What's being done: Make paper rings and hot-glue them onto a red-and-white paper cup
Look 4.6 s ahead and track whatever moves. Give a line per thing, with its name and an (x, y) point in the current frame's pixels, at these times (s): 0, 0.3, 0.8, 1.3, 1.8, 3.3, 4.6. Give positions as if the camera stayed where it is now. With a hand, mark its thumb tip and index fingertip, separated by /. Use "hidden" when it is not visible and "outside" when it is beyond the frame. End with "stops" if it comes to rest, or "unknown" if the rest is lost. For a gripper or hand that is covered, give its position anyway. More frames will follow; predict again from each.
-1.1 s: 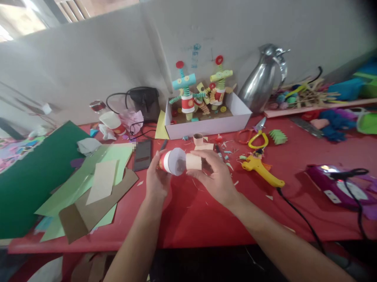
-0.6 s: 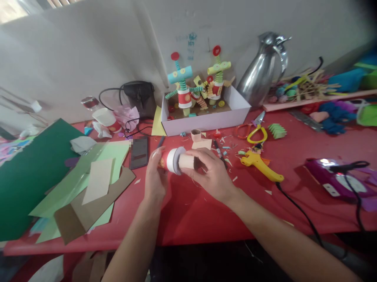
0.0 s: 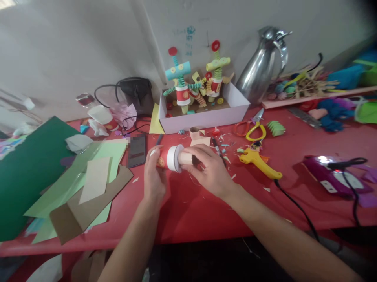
red-and-white paper cup: (171, 158) (172, 158) (168, 157) (183, 166) (176, 161) (169, 158) (168, 163)
tan paper ring: (186, 158) (186, 159) (182, 156) (185, 158) (188, 161) (185, 160) (180, 172)
left hand: (158, 149)/(162, 147) (160, 149)/(164, 147) (162, 148)/(167, 149) (176, 152)/(180, 152) (169, 148)/(177, 150) (159, 147)/(164, 142) (160, 149)/(168, 141)
right hand: (184, 166)/(182, 153) (184, 166)/(182, 153) (185, 174)/(189, 137) (196, 143)/(187, 132) (221, 134)/(200, 127) (184, 168)/(183, 153) (180, 183)/(178, 161)

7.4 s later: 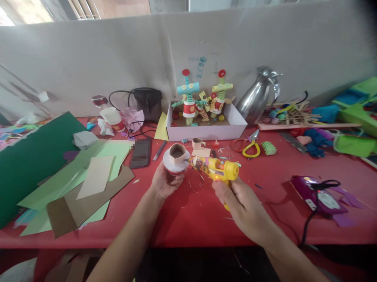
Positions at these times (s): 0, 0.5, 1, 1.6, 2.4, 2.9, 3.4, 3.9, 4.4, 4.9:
red-and-white paper cup: (174, 164) (174, 164) (175, 160) (177, 156) (178, 155) (179, 156) (178, 156) (178, 156) (184, 163) (168, 153)
tan paper ring: (178, 154) (177, 154) (186, 148) (191, 145) (194, 142) (199, 146) (191, 140) (193, 142) (193, 146) (167, 135)
yellow hot glue gun: (219, 170) (218, 172) (218, 172) (223, 170) (226, 169) (227, 168) (230, 168) (228, 171) (238, 164) (241, 168)
left hand: (172, 159)/(180, 162) (172, 158)/(179, 161) (168, 154)/(179, 154) (171, 155)/(176, 150) (182, 167)/(174, 150) (185, 170)/(171, 152) (180, 166)/(174, 152) (179, 166)/(175, 150) (175, 163)/(184, 161) (160, 153)/(171, 152)
right hand: (216, 182)/(211, 185) (214, 183)/(210, 186) (216, 183)/(210, 182) (219, 181)/(217, 187) (221, 181)/(218, 185) (219, 180)/(219, 185) (224, 181)/(226, 190) (222, 186)/(223, 196) (230, 177)/(231, 191) (245, 163)/(227, 170)

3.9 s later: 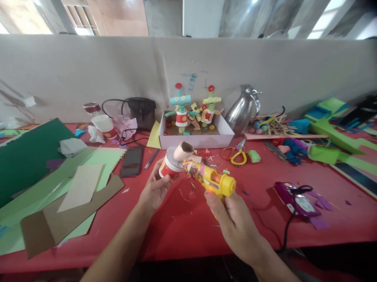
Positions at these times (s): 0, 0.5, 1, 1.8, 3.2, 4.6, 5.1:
red-and-white paper cup: (170, 165) (176, 172) (160, 162) (159, 160) (170, 164) (170, 174) (170, 174)
tan paper ring: (184, 151) (184, 155) (160, 144) (152, 143) (169, 148) (169, 165) (169, 165)
yellow hot glue gun: (214, 180) (222, 173) (225, 177) (235, 171) (235, 174) (239, 181) (231, 180)
left hand: (171, 175)/(168, 159) (166, 172)/(175, 170) (152, 162)/(163, 161) (166, 170)/(160, 164) (176, 176)/(173, 162) (128, 197)/(121, 182) (55, 174)/(48, 172)
right hand: (210, 194)/(210, 204) (217, 185)/(218, 199) (231, 172)/(215, 179) (240, 169)/(238, 179) (240, 171)/(228, 179) (228, 186)/(232, 190) unknown

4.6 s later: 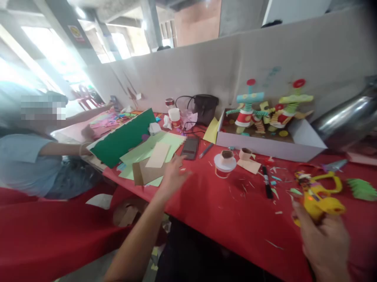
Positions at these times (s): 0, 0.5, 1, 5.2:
yellow hot glue gun: (318, 204) (305, 196) (292, 189) hidden
left hand: (187, 171)/(184, 158) (148, 141)/(145, 138) (177, 130)/(174, 130) (326, 246)/(374, 246)

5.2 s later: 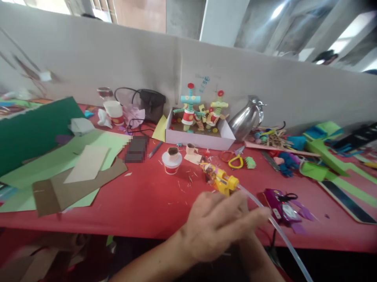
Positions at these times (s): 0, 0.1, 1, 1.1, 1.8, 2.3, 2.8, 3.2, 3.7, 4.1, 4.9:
red-and-white paper cup: (171, 163) (171, 163) (175, 165) (175, 165) (172, 163) (172, 164) (173, 164) (173, 164) (177, 165) (178, 165) (178, 169)
tan paper ring: (173, 154) (173, 154) (178, 155) (178, 155) (180, 156) (183, 157) (185, 159) (183, 156) (186, 155) (186, 156) (186, 160)
yellow hot glue gun: hidden hidden (210, 169) (209, 170) (200, 178) (199, 181) (198, 181) (205, 182) (211, 179) (215, 179) (215, 182)
long translucent glue stick: hidden hidden (283, 198) (282, 198) (269, 215) (261, 223) (252, 226) (266, 224) (280, 215) (285, 208) (285, 206)
left hand: (234, 212)/(251, 202) (198, 188)/(191, 171) (183, 175)/(179, 159) (183, 175)/(179, 159) (185, 173)/(178, 157) (181, 171)/(173, 157) (179, 171)/(172, 157) (182, 171)/(174, 156) (183, 175)/(178, 156) (182, 177)/(179, 157) (183, 181)/(183, 162)

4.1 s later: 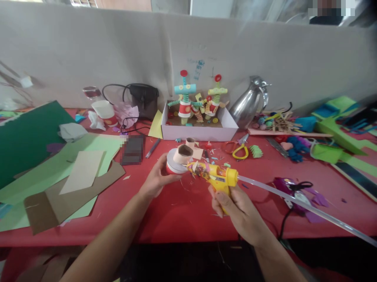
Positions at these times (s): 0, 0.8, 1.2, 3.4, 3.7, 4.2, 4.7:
red-and-white paper cup: (177, 164) (177, 168) (177, 170) (176, 167) (163, 157) (157, 153) (160, 153)
tan paper ring: (184, 154) (184, 158) (178, 158) (177, 158) (160, 148) (154, 143) (157, 143)
yellow hot glue gun: (219, 176) (219, 180) (218, 181) hidden (252, 158) (256, 151) (258, 156)
long translucent glue stick: (307, 206) (308, 203) (309, 206) hidden (350, 192) (215, 170) (214, 176)
left hand: (182, 176)/(178, 154) (184, 181)/(182, 159) (186, 186)/(184, 165) (185, 177)/(178, 154) (175, 164)/(162, 147) (170, 158)/(157, 147) (172, 160)/(159, 146)

